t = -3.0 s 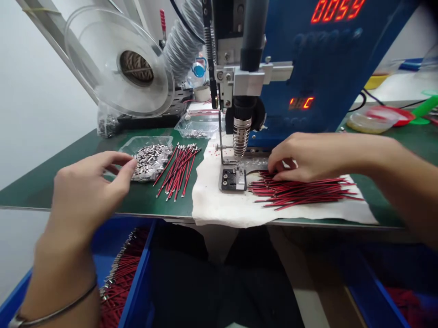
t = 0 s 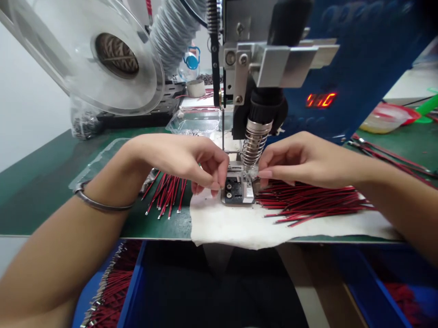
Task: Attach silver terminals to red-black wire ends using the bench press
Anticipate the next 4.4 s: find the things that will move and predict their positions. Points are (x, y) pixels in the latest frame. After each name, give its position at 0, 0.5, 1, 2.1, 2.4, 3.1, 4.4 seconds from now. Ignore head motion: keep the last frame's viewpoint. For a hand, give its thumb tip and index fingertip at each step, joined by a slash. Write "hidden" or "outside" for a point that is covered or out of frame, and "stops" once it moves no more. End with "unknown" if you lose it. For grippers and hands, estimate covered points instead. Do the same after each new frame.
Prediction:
red-black wire: (261, 179) (253, 179) (251, 181) (252, 181) (251, 181) (248, 179) (249, 177)
small silver terminal: (221, 188) (232, 189) (241, 177) stops
left hand: (219, 192)/(216, 192) (235, 188)/(227, 199) (243, 183)/(237, 190) (245, 180)/(237, 189) (246, 179)/(241, 191) (243, 181)/(224, 193) (244, 179)/(233, 196)
right hand: (257, 176)/(261, 185) (256, 179)/(256, 185) (254, 180)/(252, 185) (253, 182)/(251, 185) (253, 182)/(252, 185) (248, 181)/(251, 186) (250, 179)/(252, 185)

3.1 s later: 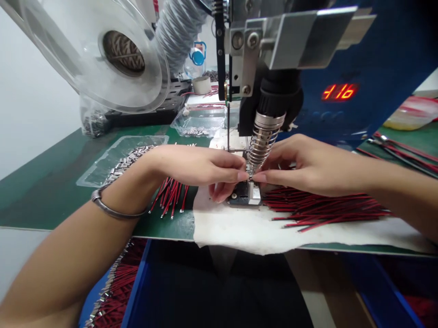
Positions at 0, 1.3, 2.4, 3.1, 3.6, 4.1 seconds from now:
left hand: (249, 181)/(228, 193) (249, 179)/(237, 197) (250, 179)/(229, 200) (247, 178)/(238, 195) (247, 179)/(231, 200) (247, 178)/(239, 196)

